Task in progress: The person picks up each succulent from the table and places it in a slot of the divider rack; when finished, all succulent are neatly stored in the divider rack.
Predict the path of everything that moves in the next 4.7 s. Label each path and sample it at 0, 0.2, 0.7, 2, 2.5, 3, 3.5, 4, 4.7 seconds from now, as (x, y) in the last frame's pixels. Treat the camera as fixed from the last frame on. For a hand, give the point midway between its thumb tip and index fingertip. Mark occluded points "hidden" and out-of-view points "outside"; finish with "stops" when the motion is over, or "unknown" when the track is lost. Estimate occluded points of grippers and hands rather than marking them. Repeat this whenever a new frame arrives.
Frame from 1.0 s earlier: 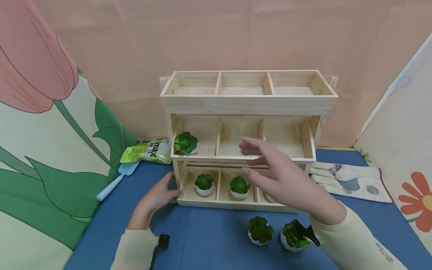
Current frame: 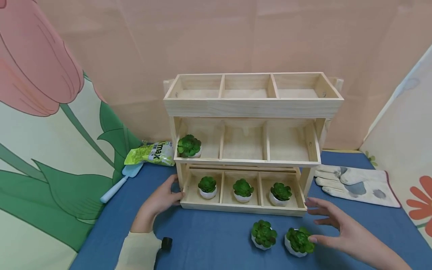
green succulent in white pot: (299, 242) (299, 242) (299, 242) (300, 241) (299, 234) (300, 220) (293, 196) (276, 167) (253, 140)
right hand: (304, 213) (307, 227) (299, 237) (294, 240) (293, 233) (294, 219) (287, 196) (271, 169) (249, 143)

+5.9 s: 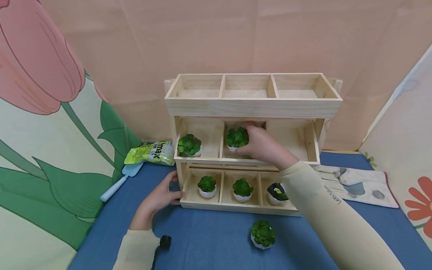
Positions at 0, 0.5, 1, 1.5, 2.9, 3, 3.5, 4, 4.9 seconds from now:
green succulent in white pot: (263, 235) (263, 235) (263, 235) (263, 235) (263, 235) (263, 235) (263, 234) (262, 234) (271, 224)
right hand: (233, 138) (231, 143) (250, 150) (265, 177) (263, 230) (262, 230) (258, 234) (258, 234) (266, 223)

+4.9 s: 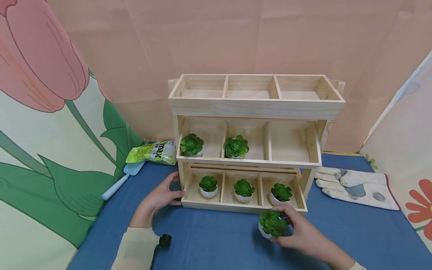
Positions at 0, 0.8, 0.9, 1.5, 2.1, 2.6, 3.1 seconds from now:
green succulent in white pot: (272, 224) (282, 198) (283, 194) (292, 150) (286, 144) (284, 147) (284, 149)
right hand: (267, 223) (277, 200) (278, 196) (290, 153) (279, 144) (280, 145) (289, 149)

